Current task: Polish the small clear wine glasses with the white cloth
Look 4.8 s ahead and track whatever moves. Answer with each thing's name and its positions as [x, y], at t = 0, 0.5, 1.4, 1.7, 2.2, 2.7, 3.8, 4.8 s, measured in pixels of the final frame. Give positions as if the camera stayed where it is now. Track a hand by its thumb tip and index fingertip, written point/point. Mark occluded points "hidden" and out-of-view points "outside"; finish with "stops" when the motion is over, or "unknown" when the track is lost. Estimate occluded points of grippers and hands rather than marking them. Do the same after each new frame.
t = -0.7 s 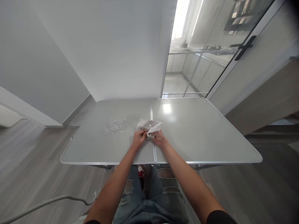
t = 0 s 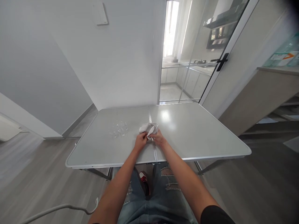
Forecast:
left hand: [148, 136]/[148, 140] [147, 136]/[148, 137] [150, 137]/[148, 141] [147, 137]/[147, 138] [148, 136]/[147, 143] [152, 139]/[150, 136] [148, 135]/[146, 134] [149, 136]/[146, 133]
right hand: [149, 136]/[149, 131] [148, 135]/[149, 130] [152, 134]/[152, 126] [149, 134]/[149, 128] [151, 137]/[150, 128] [155, 126]/[155, 125] [149, 130]/[151, 129] [149, 131]/[150, 128]

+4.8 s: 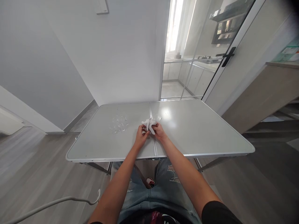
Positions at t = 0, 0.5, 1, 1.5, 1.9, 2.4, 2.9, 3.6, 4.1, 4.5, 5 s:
white cloth: [150, 125] [149, 126] [153, 123] [148, 124] [152, 123] [159, 122] [153, 121] [161, 122] [148, 125] [149, 125] [150, 127]
right hand: [150, 126]/[151, 123] [149, 128]/[150, 124] [156, 122]/[155, 122] [149, 126]/[150, 122] [156, 121]/[155, 121] [161, 121]/[155, 121] [149, 128]/[150, 124] [158, 122]/[158, 120] [153, 125]/[152, 124] [150, 125]/[150, 121] [154, 123]/[153, 120]

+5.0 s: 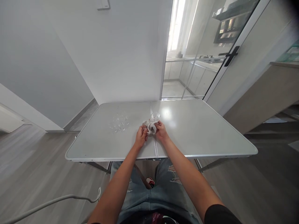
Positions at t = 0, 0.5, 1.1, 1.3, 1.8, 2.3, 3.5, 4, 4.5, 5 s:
white cloth: [151, 127] [149, 128] [152, 129] [150, 131] [158, 123] [156, 126] [150, 128] [156, 123] [152, 124] [148, 126]
small clear wine glass: [152, 121] [151, 121] [152, 123] [152, 123] [153, 124] [153, 124] [151, 123] [148, 126] [143, 127] [142, 127]
left hand: [146, 129]/[146, 129] [146, 129]/[147, 130] [151, 132]/[148, 128] [148, 130]/[148, 131] [152, 132]/[149, 130] [153, 134]/[149, 130] [149, 132]/[148, 131] [147, 129]/[148, 130] [144, 129]/[144, 127] [142, 128]/[141, 126]
right hand: [155, 123]/[154, 120] [150, 125]/[148, 122] [151, 125]/[151, 123] [150, 126]/[150, 124] [163, 117]/[156, 116] [166, 118]/[157, 118] [149, 126]/[150, 126] [155, 122]/[155, 122] unknown

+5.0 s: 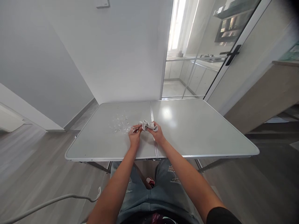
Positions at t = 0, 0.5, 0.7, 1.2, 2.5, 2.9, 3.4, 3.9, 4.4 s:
white cloth: [148, 126] [149, 128] [147, 129] [146, 131] [150, 126] [150, 129] [151, 135] [151, 135] [164, 129]
small clear wine glass: [142, 127] [143, 128] [142, 128] [143, 128] [143, 128] [142, 128] [133, 124] [148, 127] [162, 118]
left hand: [142, 128]/[141, 126] [143, 128]/[142, 126] [145, 128]/[143, 128] [145, 129]/[144, 128] [143, 128]/[142, 127] [144, 128]/[143, 127] [143, 128]/[145, 129] [147, 130]/[149, 132] [148, 130]/[147, 129]
right hand: [147, 128]/[150, 127] [147, 131]/[148, 129] [149, 128]/[150, 128] [149, 127]/[149, 127] [148, 130]/[148, 129] [149, 127]/[150, 123] [152, 125]/[153, 129] [147, 130]/[146, 127] [158, 122]/[159, 122]

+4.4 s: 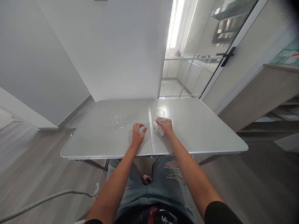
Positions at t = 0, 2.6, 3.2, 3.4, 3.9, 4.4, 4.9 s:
white cloth: [161, 127] [168, 130] [167, 131] [168, 132] [165, 142] [156, 124] [150, 125]
small clear wine glass: [112, 124] [112, 124] [112, 124] [110, 124] [109, 122] [144, 127] [144, 128]
left hand: [145, 128]/[145, 127] [119, 148]/[121, 149] [113, 129]/[106, 129] [114, 126]/[106, 125] [115, 125]/[108, 122] [144, 132]/[142, 124] [142, 131]/[141, 123]
right hand: [156, 121]/[157, 120] [165, 124]/[169, 123] [167, 125]/[169, 127] [172, 127]/[171, 129] [173, 131]/[171, 133] [157, 125]/[157, 124] [151, 131]/[154, 131]

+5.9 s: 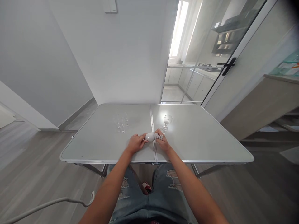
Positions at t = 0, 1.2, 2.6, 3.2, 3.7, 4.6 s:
right hand: [155, 139]/[157, 138] [156, 138]/[157, 138] [159, 143]/[160, 142] [163, 141]/[160, 145] [158, 133]/[159, 130] [160, 139]/[158, 140]

